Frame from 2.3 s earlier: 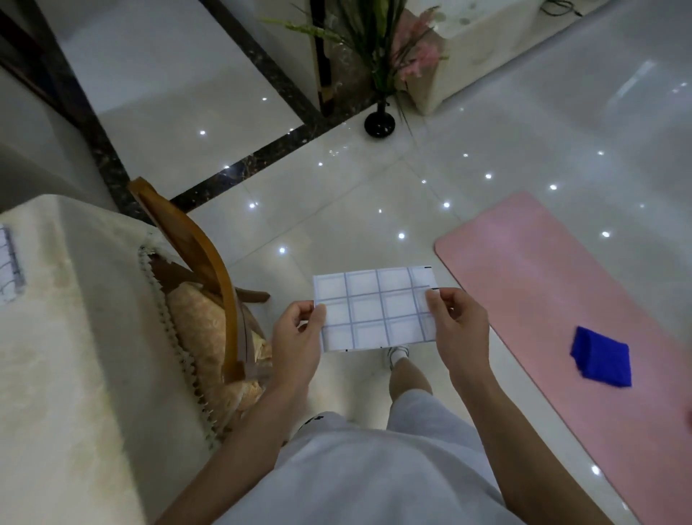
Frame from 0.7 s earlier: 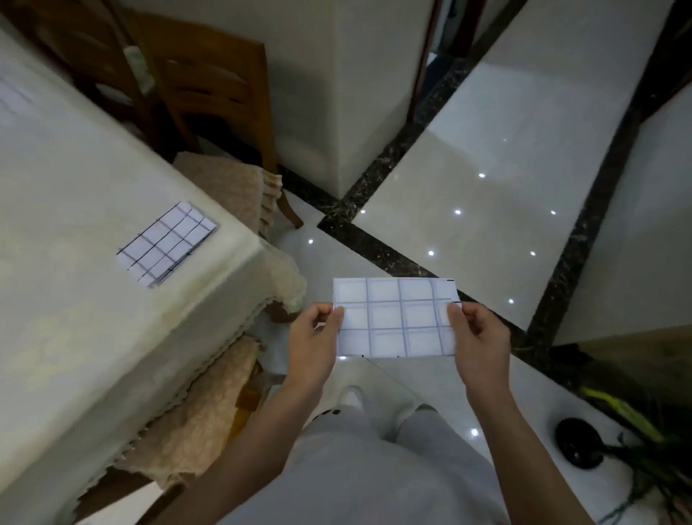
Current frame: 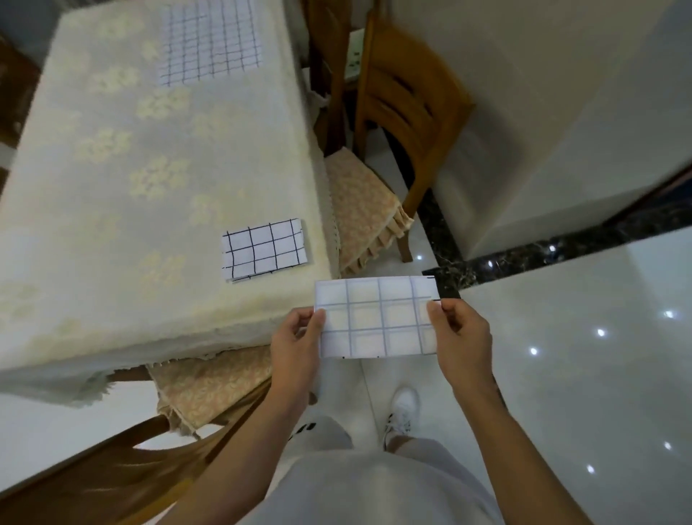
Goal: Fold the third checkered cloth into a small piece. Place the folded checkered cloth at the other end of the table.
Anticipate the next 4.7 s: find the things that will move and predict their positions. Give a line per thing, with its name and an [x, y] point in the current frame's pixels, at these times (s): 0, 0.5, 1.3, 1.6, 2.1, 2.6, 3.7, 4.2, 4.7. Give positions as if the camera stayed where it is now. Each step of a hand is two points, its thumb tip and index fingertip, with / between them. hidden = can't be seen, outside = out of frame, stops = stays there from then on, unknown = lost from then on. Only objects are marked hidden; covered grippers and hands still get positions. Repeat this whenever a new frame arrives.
white checkered cloth: [377, 316] [306, 275] [260, 250] [257, 250] [266, 248] [266, 248] [266, 248] [266, 248] hidden
left hand: [319, 311]/[325, 317] [251, 281]/[255, 285] [218, 251]/[219, 259] [211, 252]/[209, 258] [232, 223]/[218, 198] [272, 249]/[256, 218] [161, 480]/[116, 467] outside outside
right hand: [434, 305]/[429, 310] [349, 252]/[347, 257] [291, 231]/[295, 240] [293, 230]/[297, 232] [274, 214]/[277, 184] [295, 245]/[303, 208] [198, 436]/[171, 395] outside outside

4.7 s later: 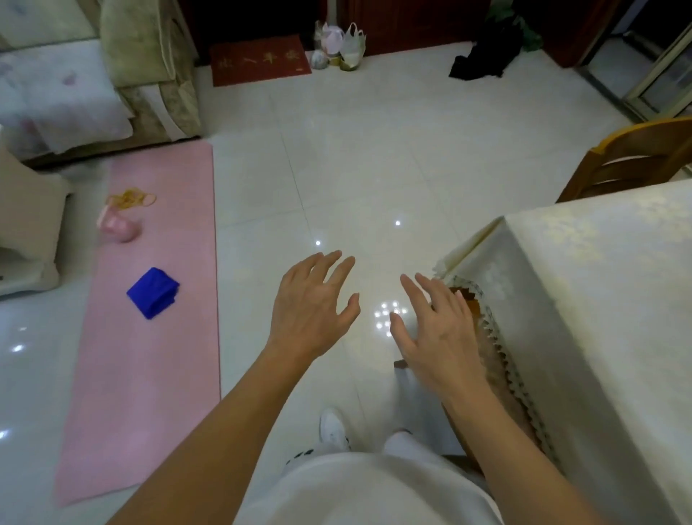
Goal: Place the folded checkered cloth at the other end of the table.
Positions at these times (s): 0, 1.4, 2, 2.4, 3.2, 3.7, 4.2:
left hand: [353, 295]/[342, 262] [464, 68]/[464, 62] [536, 16]/[541, 12] [582, 10]/[587, 7] outside outside outside
right hand: [395, 315]/[407, 281] [482, 98]/[500, 89] [550, 31]/[568, 32] [597, 21]/[613, 26] outside outside outside

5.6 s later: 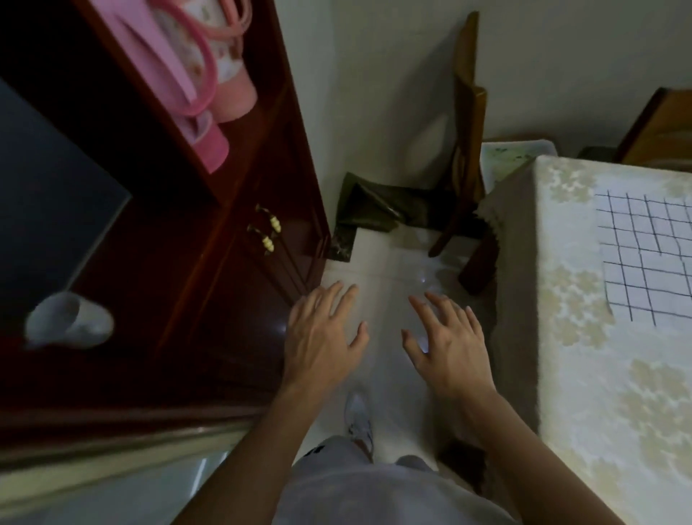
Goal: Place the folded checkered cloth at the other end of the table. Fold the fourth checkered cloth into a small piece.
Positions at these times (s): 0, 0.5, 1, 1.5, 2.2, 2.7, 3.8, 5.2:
white checkered cloth: [651, 258] [651, 258] [651, 258] [651, 258] outside outside [624, 248] [632, 246]
left hand: [360, 326]/[347, 295] [391, 216]/[388, 196] [485, 162]/[489, 143] [594, 161]/[610, 159] [601, 217]/[629, 229] [609, 218]/[626, 232] [536, 200]/[545, 215] [651, 219]/[681, 220]
right hand: [406, 332]/[415, 301] [426, 235]/[442, 225] [512, 187]/[526, 183] [596, 210]/[629, 202] [606, 254]/[638, 260] [615, 262]/[637, 262] [536, 275]/[558, 259] [684, 247]/outside

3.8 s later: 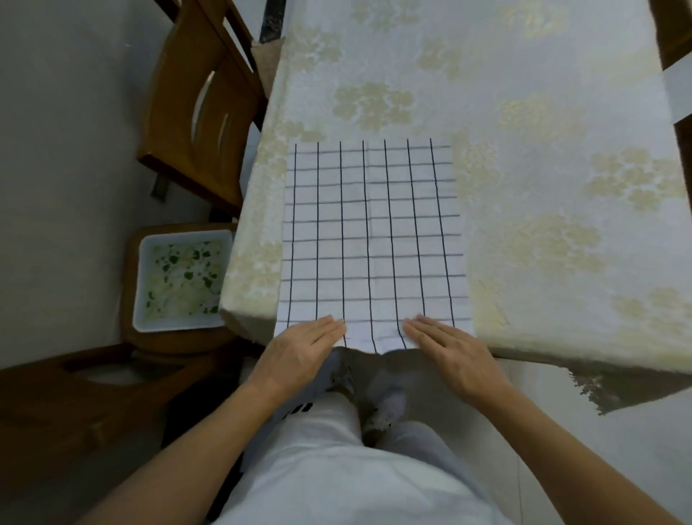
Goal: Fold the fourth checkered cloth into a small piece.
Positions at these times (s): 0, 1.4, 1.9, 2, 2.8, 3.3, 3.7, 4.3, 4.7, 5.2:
white checkered cloth: [371, 240] [359, 224] [364, 231] [364, 231] [364, 228] [365, 232] [365, 228] [360, 227] [354, 229] [352, 239]
left hand: [321, 344]/[340, 329] [348, 217]/[343, 187] [358, 243]/[351, 210] [358, 244]/[351, 211] [332, 256]/[313, 225] [332, 196]/[314, 169] [336, 249]/[319, 216] [324, 250]/[307, 215] [385, 210]/[396, 184] [432, 201]/[447, 200]
right hand: [429, 348]/[408, 323] [383, 195]/[390, 175] [394, 238]/[410, 207] [396, 241]/[413, 209] [388, 242]/[398, 208] [380, 192]/[390, 164] [383, 244]/[399, 211] [404, 238]/[420, 204] [422, 230]/[444, 207] [447, 237]/[462, 235]

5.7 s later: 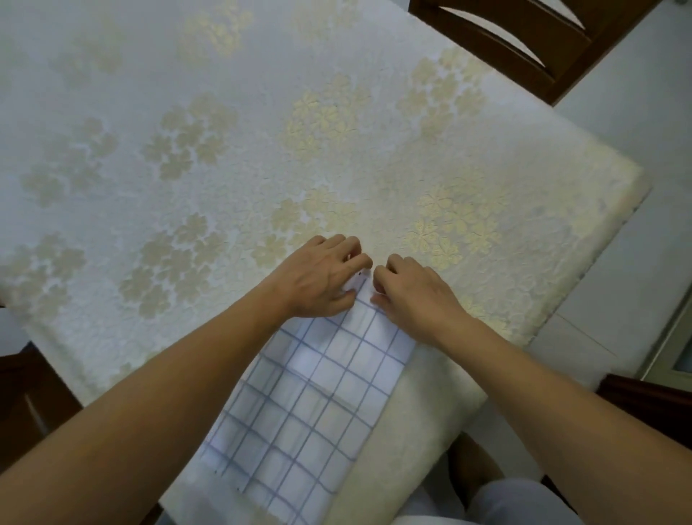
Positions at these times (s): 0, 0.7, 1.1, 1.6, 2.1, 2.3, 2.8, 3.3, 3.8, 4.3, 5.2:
white checkered cloth: [308, 392] [361, 367] [354, 404] [342, 389] stops
left hand: [354, 290]/[359, 267] [357, 267]/[376, 251] [299, 396]/[336, 361] [300, 432]/[329, 393] [357, 361]/[348, 312] [353, 358]/[346, 309] [362, 382]/[354, 331] [361, 378]/[345, 330] [322, 367]/[286, 324] [304, 381]/[256, 364] [281, 373]/[266, 369]
right hand: [371, 291]/[380, 284] [424, 267]/[430, 278] [392, 425]/[372, 397] [360, 458]/[349, 423] [365, 367]/[379, 322] [364, 370]/[379, 323] [370, 386]/[400, 338] [369, 396]/[397, 344] [373, 399]/[385, 343] [353, 375]/[323, 321] [286, 348]/[276, 329]

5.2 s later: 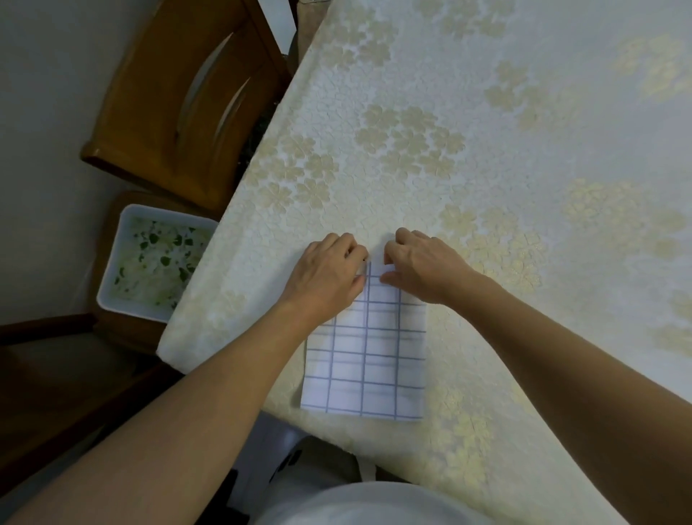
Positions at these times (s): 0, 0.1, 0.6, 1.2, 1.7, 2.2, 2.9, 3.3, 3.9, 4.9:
white checkered cloth: [365, 338] [366, 338] [376, 276] [371, 288] [367, 293] [368, 290] [366, 296] [371, 297] [367, 297] [363, 296]
left hand: [358, 276]/[357, 262] [362, 276]/[360, 260] [372, 217]/[364, 226] [327, 313]/[365, 277] [340, 335]/[355, 313] [374, 301]/[369, 256] [351, 305]/[349, 260] [352, 297]/[342, 250] [352, 295]/[341, 249] [316, 290]/[307, 297]
right hand: [381, 273]/[391, 256] [383, 274]/[388, 259] [396, 216]/[398, 207] [400, 312]/[385, 282] [384, 340]/[381, 311] [389, 329]/[389, 313] [381, 302]/[403, 258] [390, 312]/[424, 267] [382, 302]/[413, 257] [416, 295]/[419, 307]

